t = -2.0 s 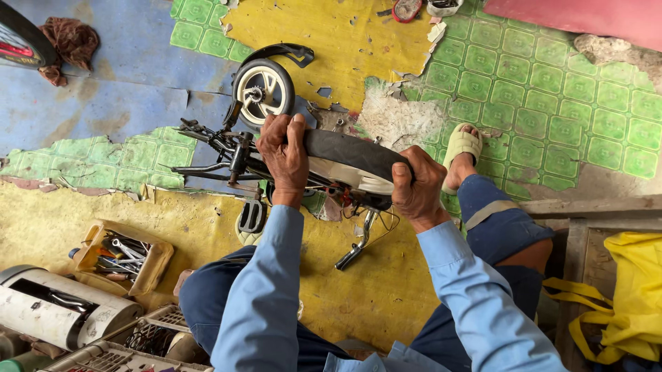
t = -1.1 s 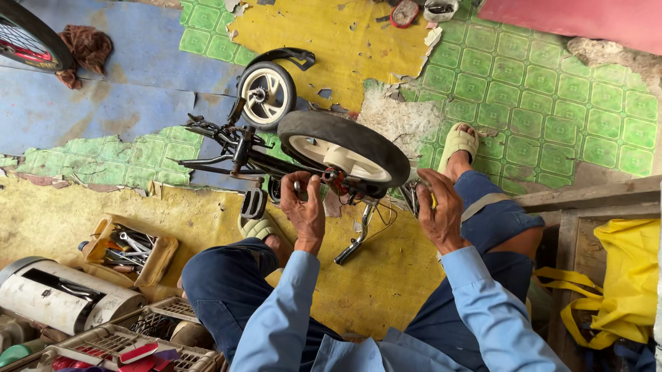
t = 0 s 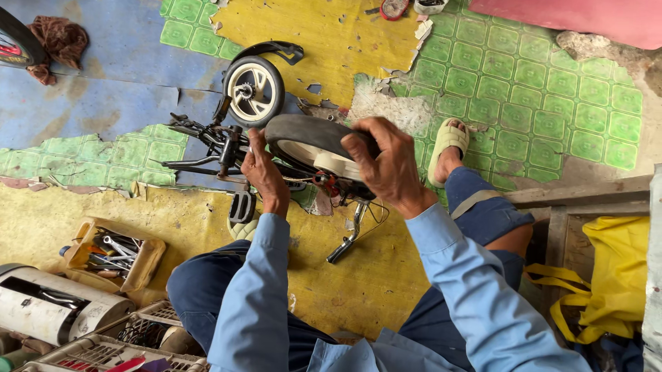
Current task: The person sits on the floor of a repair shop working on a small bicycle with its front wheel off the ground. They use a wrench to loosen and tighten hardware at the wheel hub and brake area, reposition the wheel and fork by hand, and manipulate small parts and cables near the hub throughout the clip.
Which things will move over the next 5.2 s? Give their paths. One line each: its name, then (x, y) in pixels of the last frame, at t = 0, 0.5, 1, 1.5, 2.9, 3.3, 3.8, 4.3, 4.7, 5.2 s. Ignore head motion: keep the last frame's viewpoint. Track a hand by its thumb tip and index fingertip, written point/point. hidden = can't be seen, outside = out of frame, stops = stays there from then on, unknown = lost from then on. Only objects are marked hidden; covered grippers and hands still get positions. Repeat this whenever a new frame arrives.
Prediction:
small metal socket wrench: hidden (247, 160) (300, 180) (308, 184) (320, 180) (311, 180) (308, 182) (307, 179) (304, 180) (299, 180)
left hand: (251, 138)/(270, 136) (261, 147)/(271, 157) (314, 171)/(311, 171) (330, 178)/(316, 171) (335, 175)/(312, 177) (318, 172)/(329, 178) (319, 176)/(330, 178) (318, 175)/(329, 173) (317, 174)/(319, 179) (313, 174)/(316, 177)
right hand: (349, 142)/(359, 135) (382, 175)/(392, 147) (379, 167)/(387, 148) (410, 170)/(396, 144) (315, 137)/(359, 133) (320, 135)/(363, 136) (322, 131)/(365, 133) (322, 141)/(362, 130) (396, 193)/(404, 170) (379, 187)/(402, 148)

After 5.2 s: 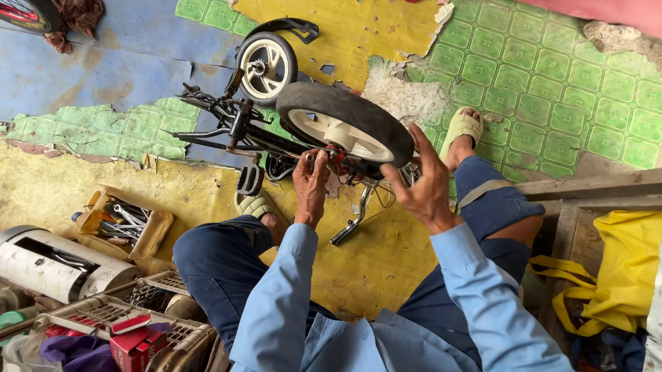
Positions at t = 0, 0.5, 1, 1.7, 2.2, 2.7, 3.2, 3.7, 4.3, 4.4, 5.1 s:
small metal socket wrench: (308, 158) hidden hidden hidden (313, 187) (325, 178) (324, 180) (325, 176) (326, 179) (326, 176) (338, 182)
left hand: (322, 153)/(325, 156) (323, 153)/(333, 165) (255, 104)/(274, 101) (254, 107)/(276, 104) (328, 177)/(322, 172) (334, 168)/(327, 164) (333, 167)/(327, 162) (333, 170)/(324, 164) (333, 169)/(325, 162) (332, 167)/(322, 161) (353, 176)/(346, 174)
right hand: (389, 167)/(414, 128) (380, 167)/(397, 142) (429, 145)/(396, 143) (425, 134)/(404, 149) (421, 128)/(401, 145) (398, 153)/(401, 133) (405, 159)/(414, 133) (412, 190)/(418, 177) (399, 200)/(400, 187) (407, 198)/(409, 188) (398, 151)/(401, 128)

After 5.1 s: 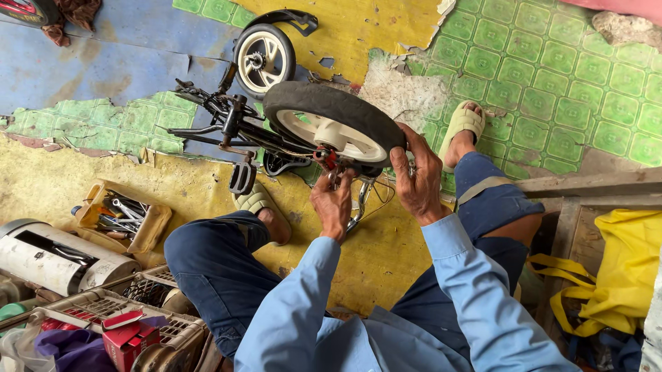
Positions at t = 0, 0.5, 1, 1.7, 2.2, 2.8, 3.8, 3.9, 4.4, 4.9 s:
left hand: (349, 172)/(343, 170) (350, 159)/(345, 167) stops
right hand: (393, 147)/(396, 123) (387, 150)/(397, 124) (386, 151)/(398, 127) (390, 160)/(410, 126) (387, 180)/(402, 153) (379, 170)/(400, 140) (380, 169)/(390, 154) (378, 176)/(396, 154) (389, 162)/(398, 141) (365, 127)/(381, 91)

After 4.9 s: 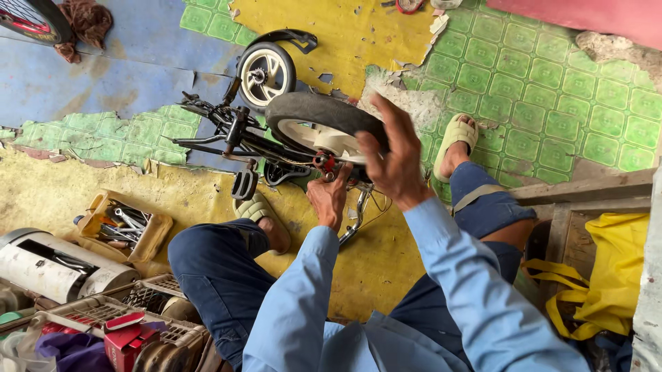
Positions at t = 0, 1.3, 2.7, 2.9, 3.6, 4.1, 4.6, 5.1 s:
small metal socket wrench: (329, 177) (314, 184) (322, 172) (323, 169) (327, 171) (326, 172) (330, 170) (333, 170)
left hand: (349, 166)/(342, 182) (331, 179)/(323, 180) (334, 168)/(327, 161) (335, 167)/(328, 160) (337, 167)/(329, 159) stops
right hand: (362, 134)/(377, 100) (372, 133)/(378, 120) (327, 125)/(341, 84) (310, 123)/(323, 86) (314, 119)/(327, 88) (319, 122)/(334, 89) (326, 118)/(335, 87) (335, 120)/(346, 94)

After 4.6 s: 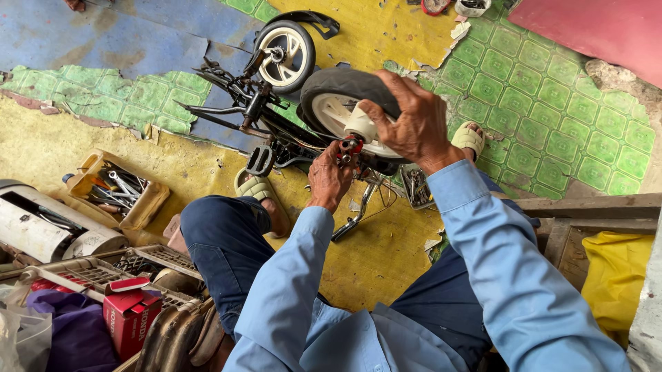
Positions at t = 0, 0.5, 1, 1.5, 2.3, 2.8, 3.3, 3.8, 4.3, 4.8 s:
right hand: (360, 103)/(374, 73) (370, 106)/(383, 82) (371, 111)/(385, 84) (373, 102)/(385, 77) (385, 115)/(399, 88) (428, 166)/(432, 144) (402, 120)/(413, 106) (417, 159)/(414, 147) (408, 109)/(415, 78) (426, 173)/(429, 160)

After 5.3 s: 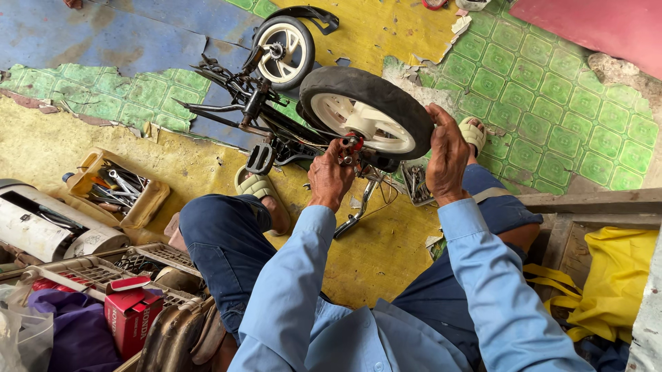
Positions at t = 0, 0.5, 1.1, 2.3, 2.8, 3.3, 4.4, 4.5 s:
small black bicycle with white wheels: (348, 116) (347, 122) (343, 132) (340, 139) (338, 141) (339, 140) (342, 120) (342, 119)
left hand: (353, 156)/(347, 144) (307, 149)/(321, 149) (300, 128)/(317, 118) (304, 137)/(306, 128) (305, 140)/(297, 130) (305, 138)/(300, 126) (349, 154)/(338, 147) (347, 154)/(338, 147)
right hand: (444, 128)/(434, 109) (389, 171)/(402, 146) (341, 169)/(407, 154) (339, 170)/(393, 154) (338, 172)/(386, 158) (338, 172)/(388, 155) (405, 165)/(428, 143) (402, 160)/(422, 140)

